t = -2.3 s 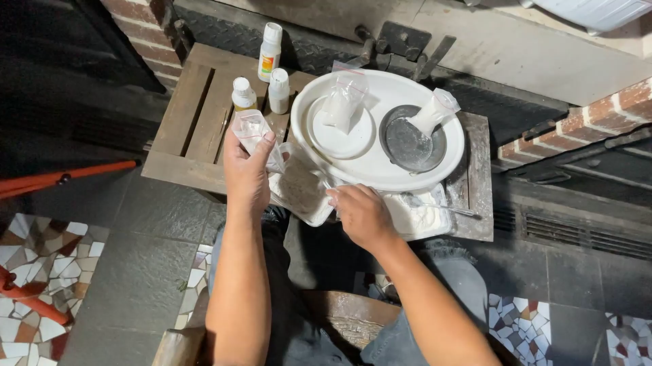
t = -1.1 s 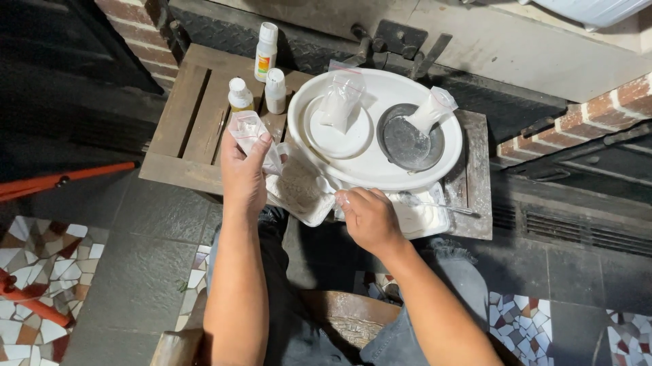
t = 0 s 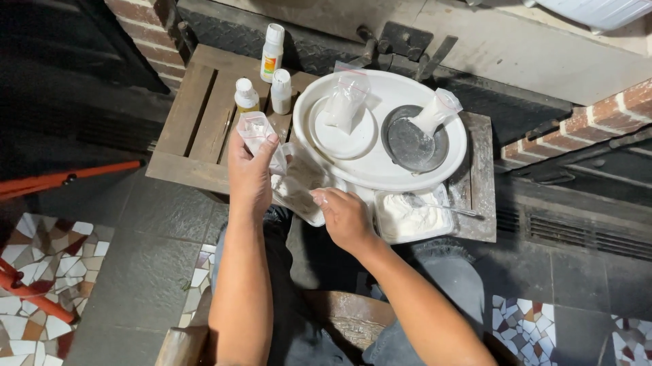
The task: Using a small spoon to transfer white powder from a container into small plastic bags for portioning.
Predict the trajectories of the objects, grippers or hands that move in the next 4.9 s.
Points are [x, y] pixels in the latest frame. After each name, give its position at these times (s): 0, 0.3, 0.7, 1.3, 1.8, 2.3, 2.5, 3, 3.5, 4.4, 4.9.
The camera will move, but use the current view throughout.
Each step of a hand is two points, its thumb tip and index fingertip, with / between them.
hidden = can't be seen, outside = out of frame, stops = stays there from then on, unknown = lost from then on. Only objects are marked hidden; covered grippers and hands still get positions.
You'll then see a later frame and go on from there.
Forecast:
small clear zip bag of powder: [262, 139] [263, 139] [265, 139] [276, 143] [308, 168] [273, 143] [275, 143] [279, 147] [304, 166] [267, 140] [270, 140]
white plastic spoon: [311, 194] [326, 188] [329, 187] [349, 180] [340, 177] [340, 183] [336, 184] [345, 183] [353, 170] [317, 180] [328, 180]
left hand: [277, 131]/[256, 117] [279, 133]/[255, 117] [285, 134]/[259, 116] [302, 149]/[273, 122] [318, 185]/[310, 146] [299, 148]/[272, 122] [301, 147]/[273, 122] [300, 154]/[276, 126] [316, 183]/[307, 144] [285, 136]/[262, 116] [288, 138]/[264, 118]
right hand: [315, 196]/[311, 198] [335, 192]/[328, 191] [334, 188]/[330, 186] [378, 179]/[368, 175] [361, 188]/[351, 183] [354, 185]/[347, 183] [346, 187]/[341, 186] [371, 186]/[362, 184] [380, 180]/[369, 178] [330, 184]/[324, 180] [338, 183]/[331, 178]

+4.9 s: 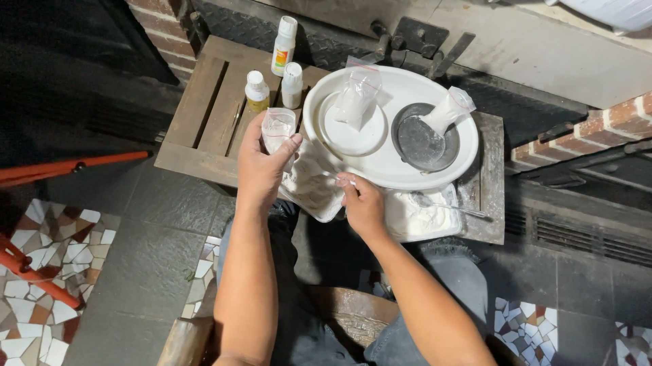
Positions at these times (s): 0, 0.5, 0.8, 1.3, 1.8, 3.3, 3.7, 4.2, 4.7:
small clear zip bag of powder: [279, 134] [282, 135] [307, 150] [310, 156] [299, 139] [316, 160] [275, 134] [275, 139] [270, 136]
white plastic spoon: [335, 177] [352, 179] [375, 170] [362, 172] [349, 188] [366, 175] [338, 192] [331, 185] [321, 174]
left hand: [298, 133]/[273, 112] [307, 138]/[280, 114] [321, 165]/[305, 129] [322, 173]/[314, 133] [321, 144]/[296, 114] [328, 175]/[319, 141] [300, 137]/[283, 127] [293, 134]/[279, 135] [291, 131]/[264, 112]
right hand: [345, 180]/[338, 175] [384, 181]/[374, 176] [421, 178]/[409, 173] [389, 192]/[376, 189] [358, 192]/[354, 191] [390, 192]/[382, 189] [353, 194]/[349, 192] [343, 185]/[337, 184] [328, 176]/[323, 174]

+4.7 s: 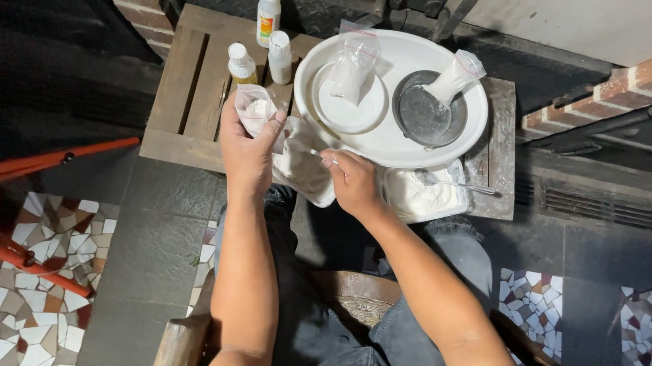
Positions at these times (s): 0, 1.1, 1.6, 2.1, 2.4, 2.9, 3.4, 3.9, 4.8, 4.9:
small clear zip bag of powder: [259, 116] [280, 117] [288, 121] [288, 123] [297, 133] [328, 155] [307, 136] [302, 132] [301, 133] [305, 139]
white plastic spoon: [318, 155] [349, 176] [351, 173] [357, 170] [375, 163] [384, 165] [387, 165] [354, 174] [377, 163] [383, 161]
left hand: [281, 110]/[250, 89] [304, 121]/[271, 90] [312, 130]/[282, 94] [313, 133]/[285, 95] [313, 151]/[299, 115] [342, 175]/[333, 137] [325, 154]/[311, 120] [322, 147]/[304, 114] [316, 149]/[301, 115] [319, 156]/[307, 120]
right hand: [325, 157]/[320, 155] [354, 192]/[351, 187] [362, 185]/[357, 182] [371, 178]/[366, 175] [410, 167]/[396, 168] [409, 177]/[399, 177] [421, 186]/[408, 184] [368, 177]/[362, 174] [410, 166]/[399, 164] [418, 166]/[407, 163]

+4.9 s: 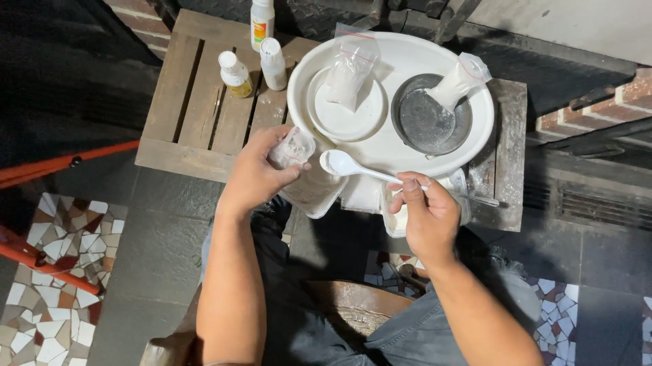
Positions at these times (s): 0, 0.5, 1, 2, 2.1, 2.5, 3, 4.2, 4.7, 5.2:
small clear zip bag of powder: [292, 150] [316, 169] [272, 137] [296, 157] [305, 160] [304, 159] [321, 148] [375, 152] [365, 161] [366, 163]
white plastic spoon: [374, 174] [349, 184] [348, 181] [367, 169] [368, 171] [348, 179] [336, 217] stops
left hand: [307, 169]/[295, 131] [325, 190]/[325, 148] [294, 152]/[271, 117] [306, 173]/[298, 137] [313, 180]/[309, 142] [316, 177]/[308, 137] [340, 174]/[320, 119] [377, 193]/[335, 126] [368, 186]/[354, 140] [382, 199]/[352, 136]
right hand: [410, 179]/[400, 175] [368, 201]/[363, 201] [365, 193]/[360, 189] [402, 178]/[394, 171] [397, 181]/[389, 175] [371, 208]/[369, 208] [348, 219]/[354, 185] [385, 156]/[386, 160] [370, 173]/[384, 158] [381, 157]/[389, 164]

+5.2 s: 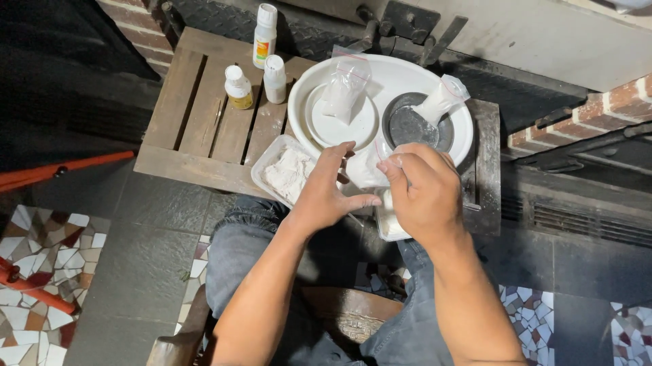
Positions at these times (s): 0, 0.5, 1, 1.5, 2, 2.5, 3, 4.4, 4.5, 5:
small clear zip bag of powder: [369, 166] [374, 164] [363, 172] [351, 169] [316, 151] [304, 145] [293, 144] [296, 141] stops
white plastic spoon: [351, 215] [351, 215] [351, 215] [351, 215] [351, 215] [342, 195] [334, 179] [353, 182] [356, 179] [361, 170]
left hand: [381, 201]/[353, 143] [383, 206]/[345, 138] [380, 189]/[357, 146] [370, 184]/[356, 147] [333, 167]/[315, 126] [329, 159]/[303, 118] [317, 154]/[284, 115] [318, 151]/[289, 115] [319, 151]/[292, 116] [323, 156]/[296, 117]
right hand: [383, 160]/[389, 167] [380, 158]/[390, 166] [365, 160]/[375, 169] [349, 180]/[354, 170] [343, 232]/[360, 189] [333, 205]/[334, 193] [326, 183]/[331, 187] [347, 188]/[345, 189] [355, 185]/[352, 185] [358, 184]/[355, 184]

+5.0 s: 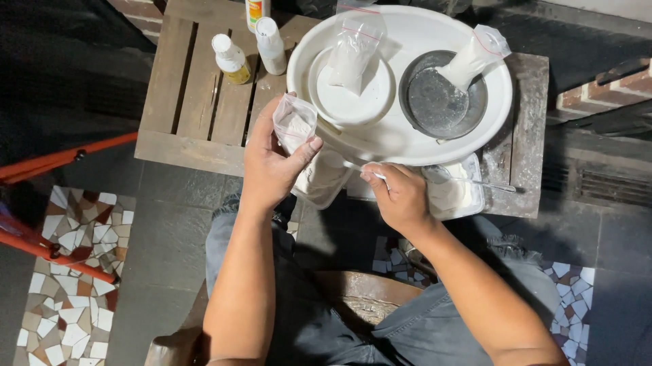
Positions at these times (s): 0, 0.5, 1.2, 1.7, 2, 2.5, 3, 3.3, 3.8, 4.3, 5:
small clear zip bag of powder: [294, 126] [292, 123] [327, 138] [337, 147] [288, 120] [292, 122] [291, 121] [293, 122] [336, 145] [284, 117] [295, 122]
white plastic spoon: [356, 167] [356, 166] [413, 149] [394, 164] [366, 168] [341, 175] [357, 163] [391, 152] [372, 161] [351, 176] [339, 185]
left hand: [321, 140]/[289, 95] [317, 136]/[285, 92] [347, 157]/[325, 111] [359, 162]/[337, 114] [309, 131]/[277, 92] [316, 132]/[282, 92] [315, 131]/[280, 92] [320, 132]/[283, 95] [357, 164]/[334, 114] [307, 125]/[268, 88] [318, 129]/[281, 91]
right hand: [366, 168]/[363, 168] [371, 159]/[368, 161] [454, 147]/[443, 148] [404, 182]/[408, 184] [386, 171]/[383, 169] [348, 177]/[345, 172] [378, 161]/[370, 156] [431, 153]/[419, 150] [387, 181]/[383, 182] [367, 177]/[363, 176] [347, 185]/[345, 182]

